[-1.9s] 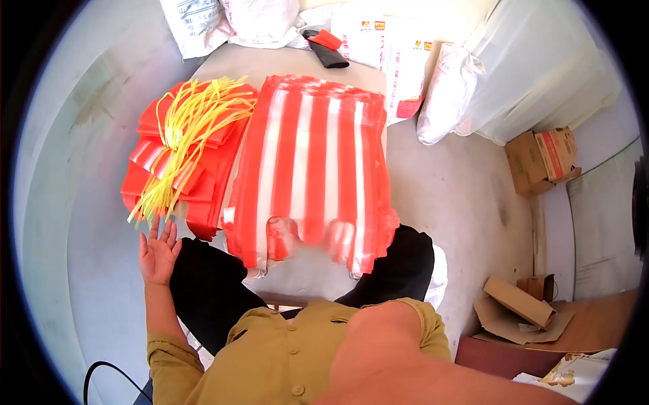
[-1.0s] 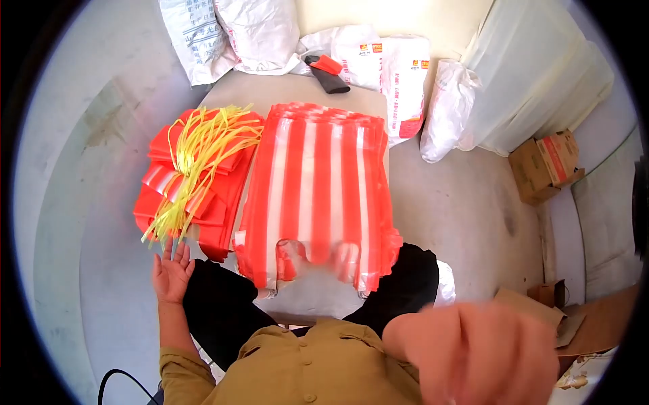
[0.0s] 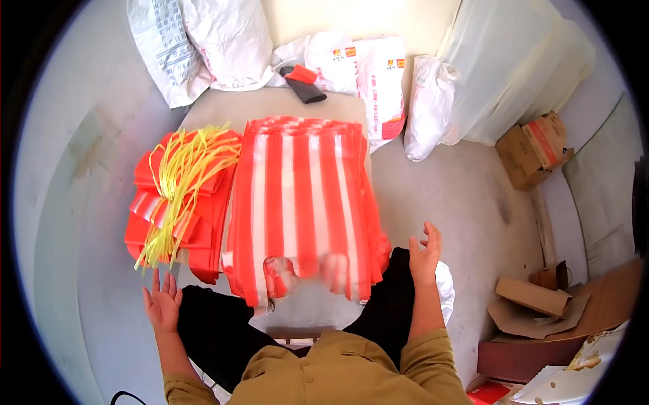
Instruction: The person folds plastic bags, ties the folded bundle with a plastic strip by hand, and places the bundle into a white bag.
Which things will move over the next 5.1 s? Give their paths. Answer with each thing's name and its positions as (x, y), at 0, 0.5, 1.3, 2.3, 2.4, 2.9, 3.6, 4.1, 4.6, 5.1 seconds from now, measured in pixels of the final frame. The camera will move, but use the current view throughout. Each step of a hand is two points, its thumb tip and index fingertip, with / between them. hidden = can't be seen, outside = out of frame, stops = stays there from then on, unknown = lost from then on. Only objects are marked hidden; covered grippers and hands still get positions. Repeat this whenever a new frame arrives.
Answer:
left hand: (143, 285)/(155, 268) (143, 285)/(155, 269) (144, 287)/(155, 271) (143, 288)/(155, 271) (143, 288)/(155, 271) (143, 291)/(155, 272) (143, 291)/(155, 272) (144, 290)/(156, 271) (157, 289)/(173, 269) (274, 273)/(294, 257)
right hand: (412, 239)/(426, 223) (408, 238)/(415, 225) (413, 243)/(414, 244) (408, 242)/(408, 242) (408, 243)/(408, 242) (407, 243)/(408, 242) (405, 241)/(406, 240) (315, 282)/(314, 278) (311, 259)/(310, 256) (312, 267)/(311, 262)

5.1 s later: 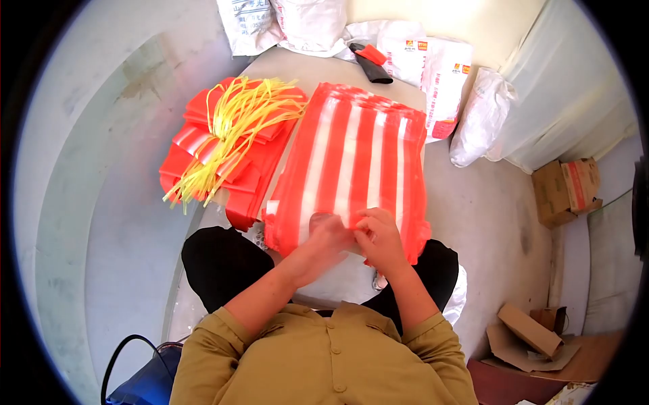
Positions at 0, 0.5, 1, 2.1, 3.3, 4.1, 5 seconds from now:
left hand: (330, 226)/(347, 218) (329, 224)/(342, 218) (283, 183)/(291, 175) (305, 228)/(294, 192) (340, 233)/(349, 222) (344, 212)/(346, 212) (348, 224)/(353, 219)
right hand: (359, 233)/(360, 228) (354, 232)/(352, 215) (365, 208)/(361, 193) (355, 238)/(349, 226) (358, 235)/(352, 228) (414, 221)/(418, 209) (409, 251)/(417, 230)

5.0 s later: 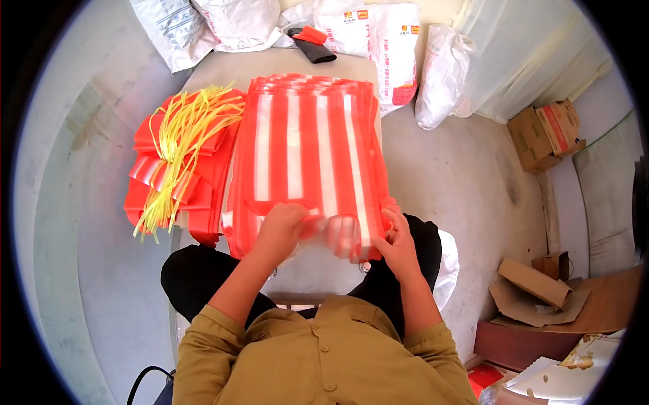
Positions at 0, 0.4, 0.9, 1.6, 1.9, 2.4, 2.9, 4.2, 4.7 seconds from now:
red and white striped plastic bag bundle: (309, 164) (308, 161) (305, 154) (305, 154) (305, 153) (306, 151) (306, 151) (306, 152) (304, 168)
left hand: (303, 221)/(307, 214) (302, 231)/(310, 220) (301, 231)/(310, 221) (303, 231)/(308, 224) (310, 223)/(312, 218) (306, 206)/(303, 202) (297, 214)/(303, 198) (293, 211)/(304, 197) (268, 224)/(262, 205)
right hand: (377, 235)/(382, 211) (349, 208)/(341, 197) (324, 197)/(318, 184) (314, 207)/(309, 188) (315, 205)/(310, 190) (323, 217)/(319, 206) (324, 212)/(319, 199) (326, 208)/(315, 196) (326, 204)/(331, 204)

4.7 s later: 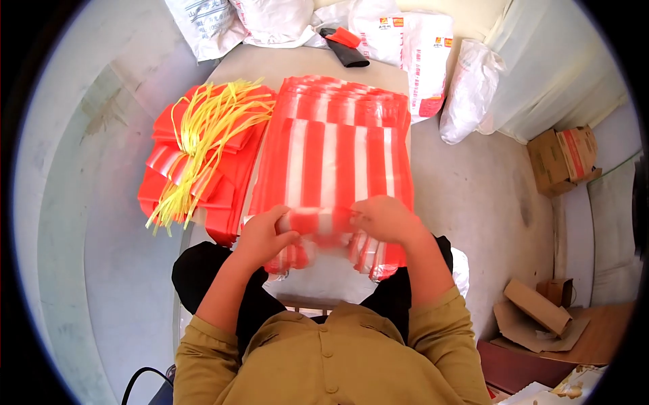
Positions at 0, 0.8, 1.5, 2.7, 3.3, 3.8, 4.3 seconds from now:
left hand: (293, 234)/(288, 214) (285, 195)/(277, 197) (287, 216)/(284, 198) (277, 184)/(276, 183) (319, 190)/(321, 174) (315, 191)/(306, 158) (312, 205)/(304, 166)
right hand: (355, 220)/(359, 220) (366, 189)/(372, 178) (368, 219)/(361, 197) (379, 184)/(385, 183) (329, 196)/(331, 173) (361, 183)/(368, 157) (370, 190)/(378, 162)

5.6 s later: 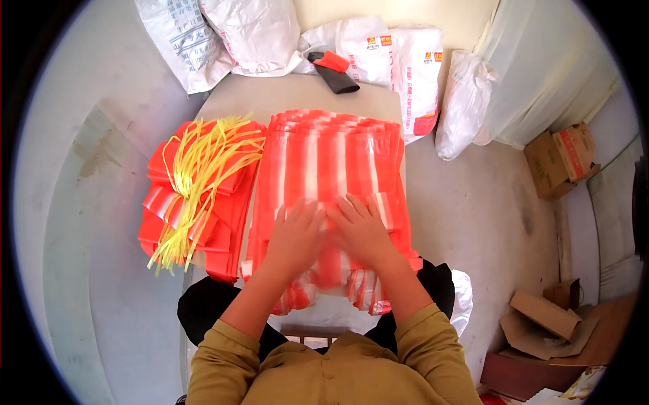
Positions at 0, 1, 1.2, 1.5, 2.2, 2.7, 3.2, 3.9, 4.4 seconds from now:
red and white striped plastic bag bundle: (331, 219) (330, 217) (330, 217) (331, 213) (336, 240) (332, 245) (331, 250) (339, 240) (371, 225)
left hand: (320, 237)/(320, 207) (320, 226)/(322, 207) (319, 225)/(322, 206) (313, 224)/(321, 207) (333, 260)/(333, 237) (327, 281)/(309, 245) (330, 293)/(306, 253) (318, 264)/(308, 235) (227, 211)/(218, 209)
right hand: (335, 233)/(332, 206) (336, 234)/(332, 207) (335, 231)/(331, 206) (352, 220)/(341, 205) (356, 226)/(374, 197) (331, 247)/(356, 212) (324, 259)/(347, 217) (341, 238)/(361, 201) (367, 222)/(382, 187)

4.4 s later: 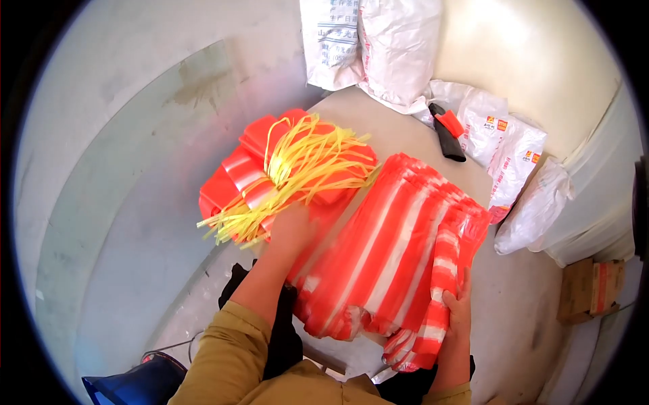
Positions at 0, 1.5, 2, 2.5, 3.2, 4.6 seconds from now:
red and white striped plastic bag bundle: (440, 296) (416, 277) (421, 278) (426, 279) stops
yellow plastic strip: hidden (402, 241) (450, 284) (454, 276) (438, 271) (426, 281)
left hand: (317, 222)/(308, 214) (412, 278)/(411, 256) (413, 280)/(413, 250) (413, 287)/(422, 256) (410, 285)/(412, 258) (420, 280)/(429, 270)
right hand: (441, 294)/(461, 267) (444, 299)/(445, 303) (457, 283)/(447, 288) (459, 284)/(453, 276) (440, 286)/(441, 275) (421, 284)/(421, 277)

